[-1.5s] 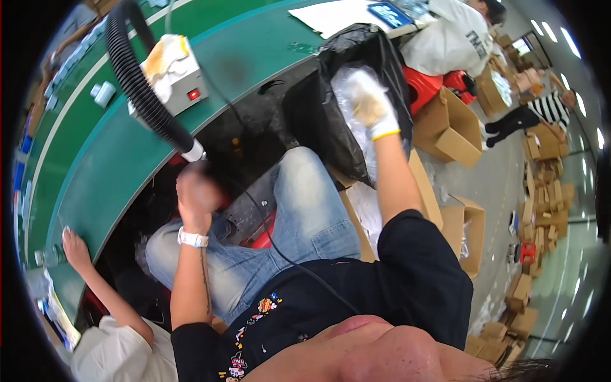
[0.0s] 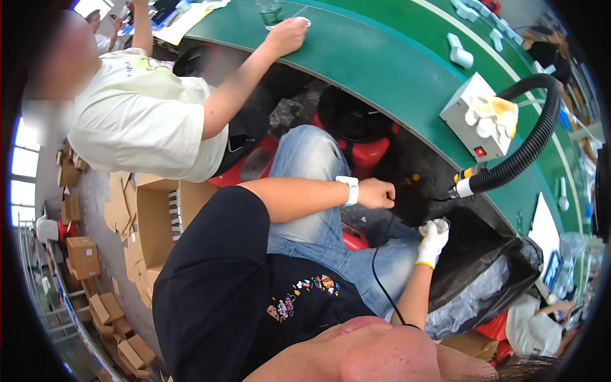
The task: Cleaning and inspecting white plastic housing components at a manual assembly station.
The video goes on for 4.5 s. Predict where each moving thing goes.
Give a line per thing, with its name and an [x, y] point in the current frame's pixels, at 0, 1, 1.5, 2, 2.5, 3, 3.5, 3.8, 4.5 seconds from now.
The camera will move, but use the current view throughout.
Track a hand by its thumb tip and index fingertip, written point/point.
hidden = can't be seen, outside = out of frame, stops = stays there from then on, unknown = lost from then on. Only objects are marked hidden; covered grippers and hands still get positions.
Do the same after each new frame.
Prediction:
clear plastic sleeve: [440, 224] [420, 212] stops
left hand: [391, 205]/[390, 197] [375, 215]/[376, 205] [375, 215]/[376, 205] unknown
right hand: [426, 221]/[432, 219] [413, 214]/[417, 212] stops

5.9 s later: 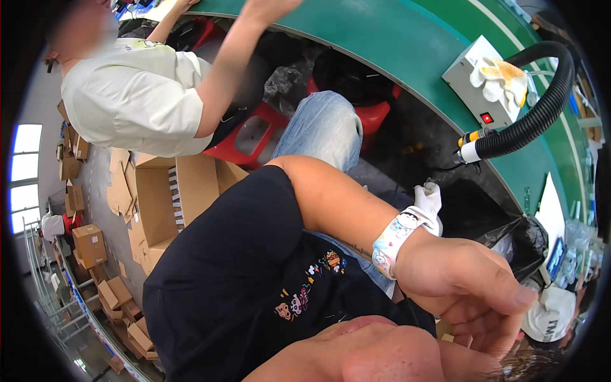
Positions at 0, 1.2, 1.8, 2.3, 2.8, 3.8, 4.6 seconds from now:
light blue handheld fan housing: hidden outside [437, 159] [424, 141] [411, 154] [378, 185] [403, 161]
clear plastic sleeve: hidden [406, 174] [411, 200] [397, 186] [402, 181] [380, 195] [410, 171]
left hand: [537, 282]/[496, 360] outside [435, 149]/[438, 146] [425, 144]/[428, 131] [412, 150]/[416, 122] [381, 195]/[392, 182] [392, 144]/[392, 136]
right hand: [420, 188]/[426, 187] [396, 180]/[417, 159] [404, 206]/[419, 189] [379, 186]/[406, 173] [408, 174]/[427, 160] [369, 202]/[377, 190] [409, 187]/[426, 163]

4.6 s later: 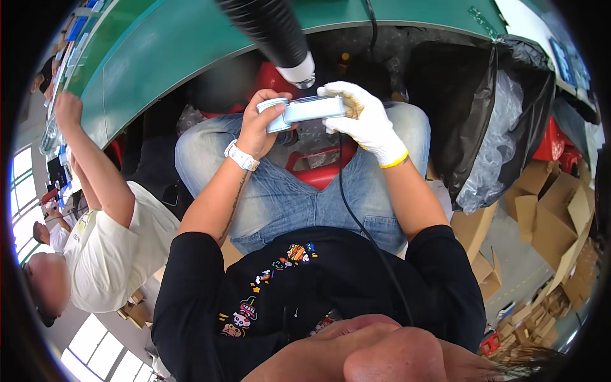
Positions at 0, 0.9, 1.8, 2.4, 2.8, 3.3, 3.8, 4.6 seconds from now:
light blue handheld fan housing: [298, 111] [282, 122] [331, 158] [314, 147] [150, 102] outside outside outside
clear plastic sleeve: [320, 107] [317, 112] [334, 155] [249, 112] [178, 84] hidden hidden hidden
left hand: [280, 104]/[277, 96] [281, 113]/[273, 97] [334, 162]/[333, 151] [324, 150]/[320, 135] [150, 115]/[142, 103] outside outside [175, 22]/[173, 9]
right hand: [330, 124]/[327, 85] [322, 132]/[318, 96] [330, 165]/[328, 152] [318, 155]/[317, 141] [340, 96]/[328, 98] [342, 99]/[335, 102] [351, 121]/[352, 119] [440, 244]/[444, 243]

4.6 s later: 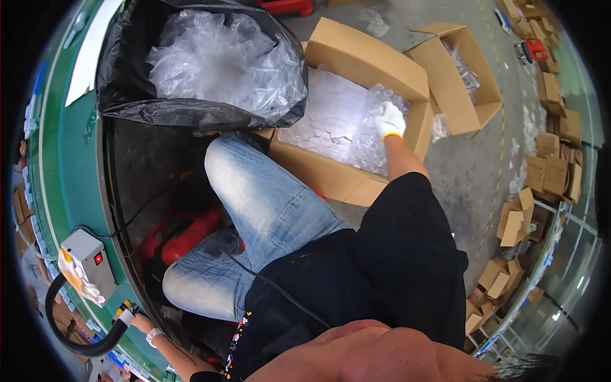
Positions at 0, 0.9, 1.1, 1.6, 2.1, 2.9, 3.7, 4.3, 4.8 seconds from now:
bunch of clear plastic sleeves: [384, 103] [385, 105] [386, 105] [373, 89] [140, 75] [67, 150] [53, 184] [65, 186] [65, 186]
left hand: [127, 301]/[119, 299] [128, 316]/[119, 312] [131, 314]/[121, 309] [119, 297]/[115, 301] [117, 278]/[110, 284] [117, 278]/[111, 284] [117, 276]/[110, 283] [114, 280]/[114, 284] [111, 296]/[109, 299]
right hand: [383, 112]/[386, 106] [379, 118]/[370, 91] [377, 117]/[371, 91] [375, 99]/[377, 73] [120, 84]/[113, 46] [57, 178]/[56, 158] [39, 228]/[36, 197] [364, 119]/[360, 105] [357, 155]/[358, 135]

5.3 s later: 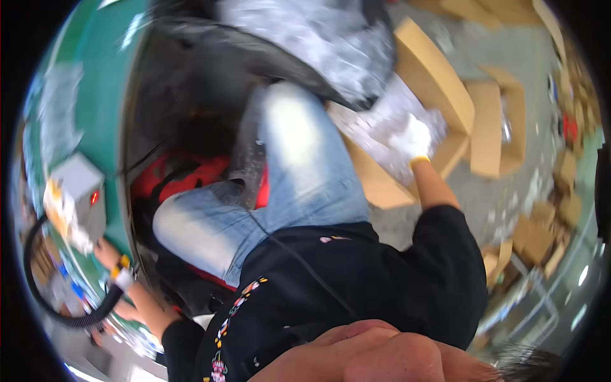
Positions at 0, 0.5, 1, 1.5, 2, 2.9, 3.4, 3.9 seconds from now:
bunch of clear plastic sleeves: [399, 138] [159, 59] [76, 127] hidden hidden [92, 156] [92, 156] hidden
left hand: [115, 221]/[114, 220] [122, 209]/[114, 213] [119, 202]/[109, 207] [120, 205]/[110, 209] [118, 206]/[109, 211] [151, 279]/[143, 278] [146, 275]/[136, 273] [128, 218]/[118, 219]
right hand: [409, 138]/[419, 126] [232, 16]/outside [74, 133]/[64, 105] [77, 129]/[74, 92] unknown

